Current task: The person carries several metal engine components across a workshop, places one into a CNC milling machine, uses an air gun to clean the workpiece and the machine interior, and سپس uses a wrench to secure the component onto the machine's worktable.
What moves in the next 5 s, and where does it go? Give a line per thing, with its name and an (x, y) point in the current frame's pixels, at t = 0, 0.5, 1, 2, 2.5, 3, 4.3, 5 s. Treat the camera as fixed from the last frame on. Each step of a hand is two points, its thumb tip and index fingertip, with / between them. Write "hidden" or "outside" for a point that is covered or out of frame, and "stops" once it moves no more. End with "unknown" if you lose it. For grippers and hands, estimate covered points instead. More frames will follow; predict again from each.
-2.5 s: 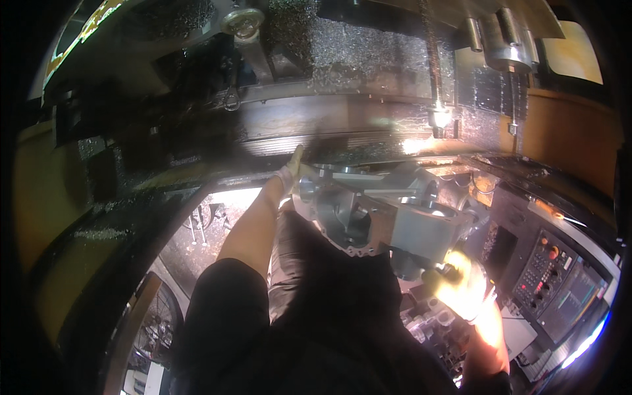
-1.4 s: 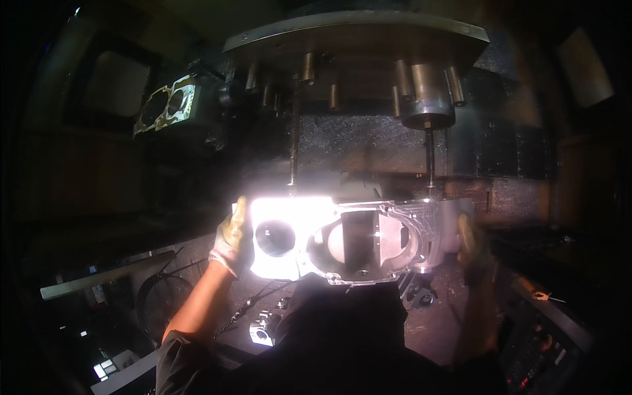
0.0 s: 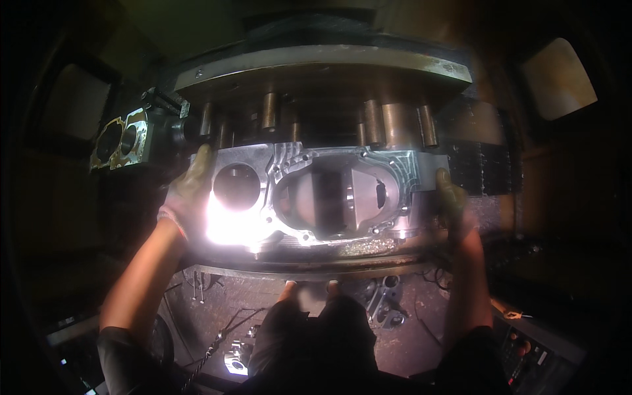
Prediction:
large silver engine casing: (321, 196) (309, 192) (309, 189) (288, 194) (300, 229) hidden (313, 173) (313, 173)
left hand: (222, 185)/(217, 147) (206, 178)/(214, 151) (207, 168)/(216, 147) (187, 204)/(197, 183) (204, 223)/(209, 215) (213, 218)/(215, 214) (203, 186)/(206, 191) (187, 222)/(190, 222)
right hand: (442, 175)/(435, 202) (447, 176)/(432, 194) (445, 179)/(434, 200) (454, 197)/(445, 194) (475, 205)/(477, 196) (465, 199)/(464, 193) (357, 356)/(355, 356) (351, 334)/(352, 330)

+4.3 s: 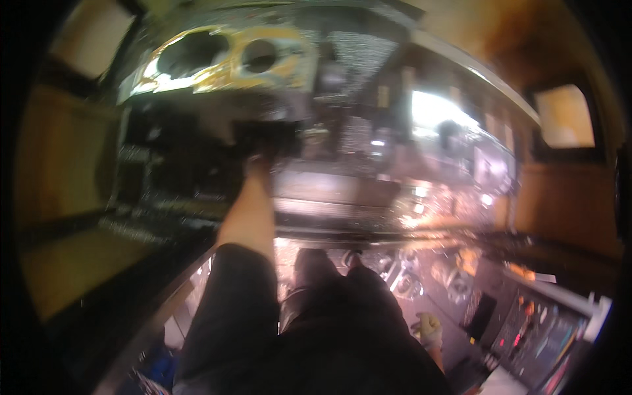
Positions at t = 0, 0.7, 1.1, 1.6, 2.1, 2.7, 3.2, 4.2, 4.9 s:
slotted steel clamp washer: hidden (260, 182) (348, 205) (489, 241) (490, 210) (485, 197) (491, 197) stops
slotted steel clamp washer: hidden hidden hidden hidden hidden hidden hidden (343, 254) (412, 266)
left hand: (263, 140)/(258, 146) (254, 178)/(252, 179) (420, 263)/(419, 252) (474, 233)/(476, 218) (478, 205)/(478, 197) (483, 207)/(477, 200) (316, 216)/(310, 224) (325, 244)/(331, 253) (407, 243)/(403, 262)
right hand: (422, 315)/(417, 317) (427, 292)/(425, 289) (438, 265)/(449, 230) (483, 200)/(504, 193) (467, 207)/(490, 197) (468, 197)/(460, 192) (458, 240)/(445, 237) (393, 267)/(385, 242) (429, 256)/(432, 234)

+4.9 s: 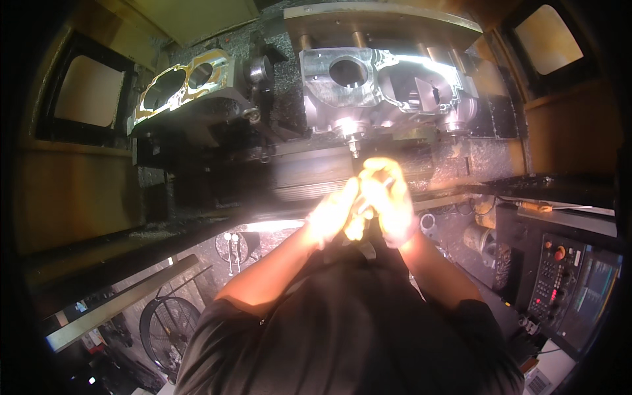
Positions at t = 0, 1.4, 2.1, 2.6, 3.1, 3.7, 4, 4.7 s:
slotted steel clamp washer: (360, 202) (346, 128) (353, 128) stops
long open-end wrench: hidden hidden hidden hidden hidden (303, 183) (428, 165) (399, 154)
steel hex clamping nut: (354, 143) hidden (355, 142) (355, 146) (355, 146) (355, 146) (355, 146) (366, 146)
left hand: (353, 181)/(363, 205) (347, 145)/(351, 132) (289, 182)/(287, 169) (259, 210)/(249, 209) (282, 156)/(284, 160) (308, 262)/(313, 254) (312, 200)/(311, 180) (341, 143)/(364, 131)
right hand: (368, 186)/(372, 166) (355, 142)/(356, 143) (357, 142)/(341, 151) (464, 139)/(445, 142) (430, 220)/(426, 223) (299, 242)/(292, 245) (461, 199)/(465, 199) (417, 171)/(428, 172)

